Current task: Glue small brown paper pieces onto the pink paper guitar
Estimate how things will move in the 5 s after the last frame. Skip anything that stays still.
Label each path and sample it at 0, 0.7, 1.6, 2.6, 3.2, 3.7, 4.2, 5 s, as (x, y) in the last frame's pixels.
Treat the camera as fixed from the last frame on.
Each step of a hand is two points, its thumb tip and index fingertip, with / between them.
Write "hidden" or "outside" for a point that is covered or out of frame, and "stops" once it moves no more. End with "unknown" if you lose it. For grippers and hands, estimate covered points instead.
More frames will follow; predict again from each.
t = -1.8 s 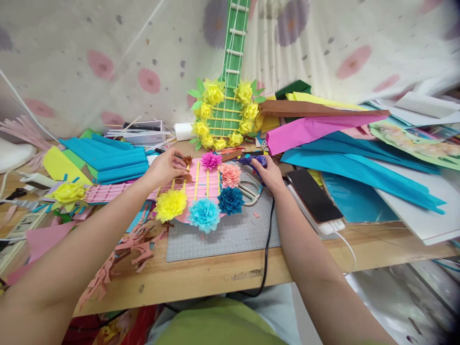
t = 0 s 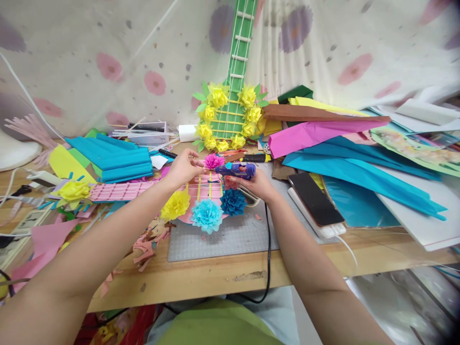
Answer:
blue hot glue gun: (239, 171) (256, 164) stops
small brown paper piece: (201, 163) (194, 160) (182, 163) (191, 160) stops
left hand: (208, 173)/(198, 159) (201, 163)/(189, 150) (185, 150)/(182, 151) (191, 161)/(188, 146) (191, 161)/(187, 148) (191, 161)/(185, 149) (164, 155)/(155, 149) (145, 155)/(135, 151)
right hand: (229, 179)/(228, 177) (248, 168)/(256, 170) (184, 149)/(187, 151) (196, 163)/(197, 160) unknown

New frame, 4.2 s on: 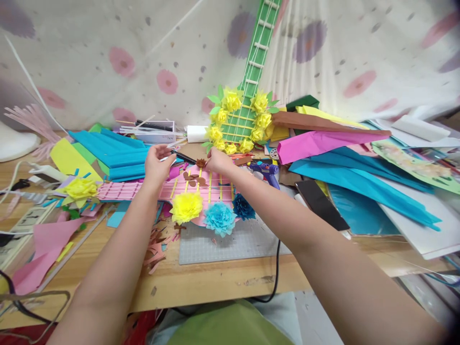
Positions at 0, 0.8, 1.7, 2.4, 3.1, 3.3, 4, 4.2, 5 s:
blue hot glue gun: (267, 171) (267, 171) (267, 171) (254, 155) (221, 167) (221, 167) (232, 156) (264, 151) (268, 171)
small brown paper piece: hidden (187, 176) (193, 175) (193, 172) (193, 174) (193, 174) (192, 173) (185, 168) (177, 164)
left hand: (176, 155)/(167, 148) (156, 154)/(147, 149) (201, 177)/(195, 171) (195, 173)/(190, 169) (195, 173)/(184, 167) (195, 174)/(184, 167) (196, 174)/(184, 166) (192, 170)/(180, 164) (184, 166)/(172, 160)
right hand: (206, 167)/(207, 157) (216, 154)/(221, 145) (272, 171)/(274, 172) (247, 164)/(248, 168) (214, 176)/(216, 173) (213, 176)/(214, 172) (225, 164)/(228, 163) (254, 157)/(254, 161) (261, 175)/(267, 177)

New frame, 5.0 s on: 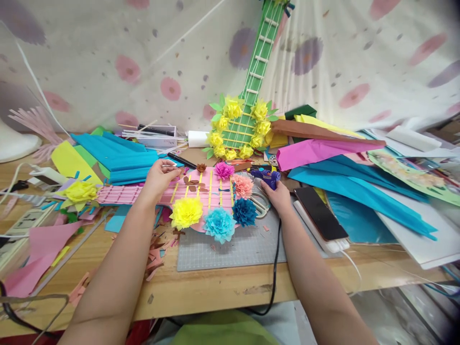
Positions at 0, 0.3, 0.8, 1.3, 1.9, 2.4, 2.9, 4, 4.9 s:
small brown paper piece: (178, 169) (172, 168) (173, 180) (173, 179) (183, 179) (189, 177) (191, 175) (198, 175) (198, 175)
left hand: (185, 171)/(173, 165) (178, 170)/(167, 164) (178, 187)/(174, 179) (177, 189)/(171, 177) (189, 183)/(177, 173) (193, 183)/(189, 174) unknown
right hand: (260, 182)/(266, 183) (260, 182)/(270, 179) (263, 169)/(272, 159) (187, 185)/(181, 168) (194, 178)/(187, 168) (197, 178)/(190, 168) (198, 178)/(191, 168) (206, 166)/(203, 156) (283, 175)/(281, 175)

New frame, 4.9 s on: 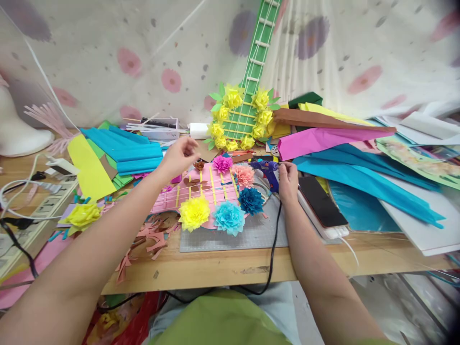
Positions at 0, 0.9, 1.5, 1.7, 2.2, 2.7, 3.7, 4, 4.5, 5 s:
blue hot glue gun: (267, 169) (274, 160) (236, 170) (235, 170) (235, 169) (241, 163) (266, 168) (273, 170) stops
small brown paper piece: hidden (201, 172) (206, 173) (207, 173) (207, 173) (207, 173) (209, 161) (214, 155) (211, 159) (209, 154)
left hand: (197, 156)/(196, 150) (207, 178)/(202, 170) (212, 177)/(203, 171) (212, 179)/(203, 172) (213, 178)/(204, 172) (214, 179)/(206, 171) (208, 167)/(212, 154) (210, 166)/(219, 152) (210, 167)/(214, 150) (205, 163)/(210, 150)
right hand: (282, 164)/(281, 164) (265, 165)/(267, 164) (230, 179)/(232, 179) (229, 179)/(233, 180) (229, 179)/(233, 180) (237, 170)/(236, 167) (252, 153)/(263, 139) (212, 167)/(217, 145) (213, 165)/(216, 151) (215, 162)/(213, 157)

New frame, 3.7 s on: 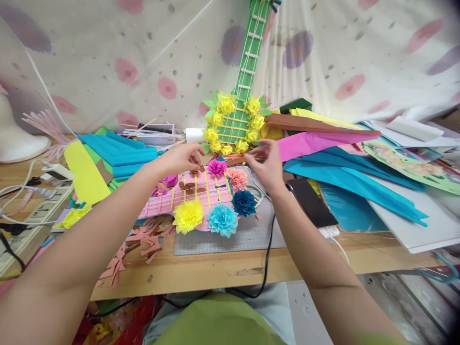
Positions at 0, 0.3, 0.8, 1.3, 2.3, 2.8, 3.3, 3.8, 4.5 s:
small brown paper piece: (202, 165) (208, 159) (205, 163) (203, 159) (197, 166) (197, 167) (196, 166) (196, 166) (192, 170)
left hand: (202, 170)/(205, 158) (204, 170)/(213, 156) (204, 171)/(208, 154) (200, 167)/(204, 154) (194, 170)/(195, 170) (194, 170)/(195, 170) (193, 170)/(194, 170) (192, 169)/(194, 170) (179, 149)/(179, 143)
right hand: (243, 157)/(255, 144) (206, 170)/(211, 150) (207, 169)/(210, 155) (209, 166)/(207, 161) (203, 166)/(202, 163) (200, 167)/(201, 164) (199, 169)/(199, 165) (198, 168)/(197, 165) (198, 161)/(200, 152)

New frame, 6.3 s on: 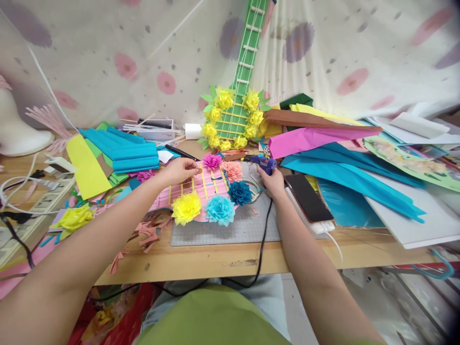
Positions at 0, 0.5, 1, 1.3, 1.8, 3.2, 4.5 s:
blue hot glue gun: (262, 163) (234, 164) (230, 164) (231, 163) (231, 163) (259, 165) (259, 165)
small brown paper piece: (197, 168) (200, 167) (203, 167) (202, 167) (202, 166) hidden (170, 150)
right hand: (257, 167)/(260, 169) (227, 173)/(231, 175) (224, 173)/(229, 175) (224, 171)/(227, 170) (224, 172)/(228, 173) (258, 154)/(270, 147) (210, 150)/(212, 156)

